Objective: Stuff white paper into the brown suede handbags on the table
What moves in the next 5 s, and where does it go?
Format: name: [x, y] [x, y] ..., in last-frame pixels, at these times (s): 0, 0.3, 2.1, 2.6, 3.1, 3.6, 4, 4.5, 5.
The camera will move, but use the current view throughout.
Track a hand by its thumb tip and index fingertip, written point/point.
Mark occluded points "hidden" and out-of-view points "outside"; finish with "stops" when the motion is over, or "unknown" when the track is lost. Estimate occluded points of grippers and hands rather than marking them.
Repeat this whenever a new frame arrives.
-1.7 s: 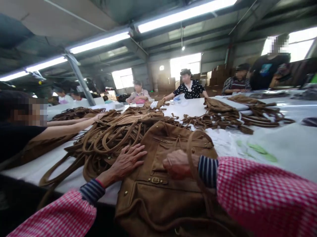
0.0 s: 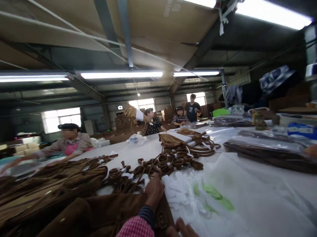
brown suede handbag: [111, 217] [102, 232] outside outside outside outside outside outside outside
left hand: [162, 183]/[160, 177] [159, 171]/[157, 172] unknown
right hand: outside [170, 222]/[169, 227] outside outside outside outside outside outside/[160, 236] [155, 228]/[154, 225]

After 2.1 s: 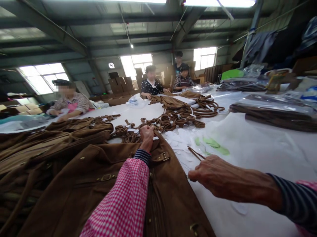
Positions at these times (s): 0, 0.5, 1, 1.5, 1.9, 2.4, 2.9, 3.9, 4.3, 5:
brown suede handbag: [126, 197] [120, 206] [120, 201] [125, 201] [117, 212] [119, 206] [121, 200] [116, 221] [118, 218] [112, 184]
right hand: [201, 178]/[203, 187] [203, 190]/[199, 192] [203, 196]/[199, 200] [178, 181]/[177, 184] [174, 178]/[176, 181] [162, 172]/[163, 169] [159, 165]/[158, 163] [164, 174]/[163, 177] [166, 189]/[167, 196] [205, 141]/[204, 145]

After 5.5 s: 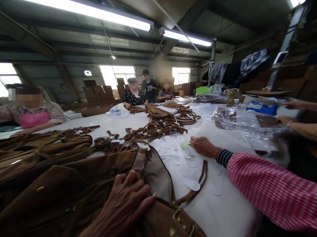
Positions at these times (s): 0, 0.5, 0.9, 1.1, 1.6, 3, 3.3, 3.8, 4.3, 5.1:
brown suede handbag: [103, 210] [103, 219] [104, 226] [105, 226] [104, 230] [109, 211] [105, 208] [104, 222] [109, 216] [110, 220]
small green paper tag: hidden [193, 145] [153, 187] hidden hidden hidden hidden hidden hidden hidden
right hand: [194, 145]/[194, 148] [193, 144]/[194, 146] [154, 182]/[158, 184] [151, 186]/[153, 188] [150, 185]/[153, 187] [146, 171]/[144, 171] [145, 176]/[140, 173] [177, 150]/[174, 152] [197, 160]/[197, 164] [195, 150]/[199, 154]

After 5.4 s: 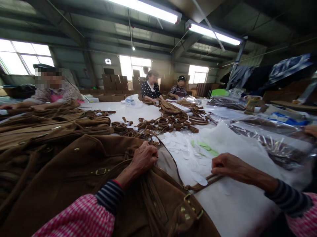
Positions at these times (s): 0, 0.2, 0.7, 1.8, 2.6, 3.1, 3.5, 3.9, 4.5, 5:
brown suede handbag: [124, 190] [123, 191] [123, 193] [125, 187] [113, 170] [118, 177] [124, 193] [126, 191] [126, 192] [127, 194]
bundled brown strap with white band: hidden hidden hidden hidden [169, 121] [175, 120] [174, 140] [175, 142] [177, 144] [178, 146]
right hand: [212, 169]/[217, 173] [202, 161]/[203, 161] [182, 162]/[182, 165] [168, 167]/[167, 171] [170, 128]/[169, 129] [172, 114]/[174, 115] [168, 153]/[169, 153] unknown

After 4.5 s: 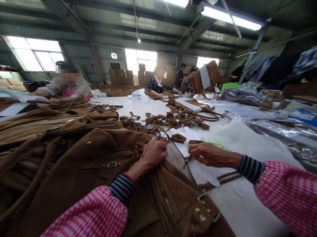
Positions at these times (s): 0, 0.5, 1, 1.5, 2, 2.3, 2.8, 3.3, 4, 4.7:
bundled brown strap with white band: [187, 140] [188, 142] [189, 141] [183, 143] [183, 144] [184, 144] [182, 145] stops
left hand: [165, 152]/[166, 154] [164, 152]/[166, 154] [165, 151]/[164, 156] [164, 149]/[164, 152] [166, 147]/[164, 151] [165, 148]/[164, 152] [165, 148]/[165, 152] [164, 148]/[164, 152] [158, 146]/[161, 143] [159, 152]/[164, 153]
right hand: [196, 156]/[200, 163] [199, 163]/[194, 162] [191, 158]/[189, 160] [174, 156]/[172, 157] [174, 158]/[173, 159] [171, 156]/[171, 158] [171, 155]/[169, 157] [172, 156]/[171, 158] [167, 155]/[162, 155] [167, 158]/[165, 159]

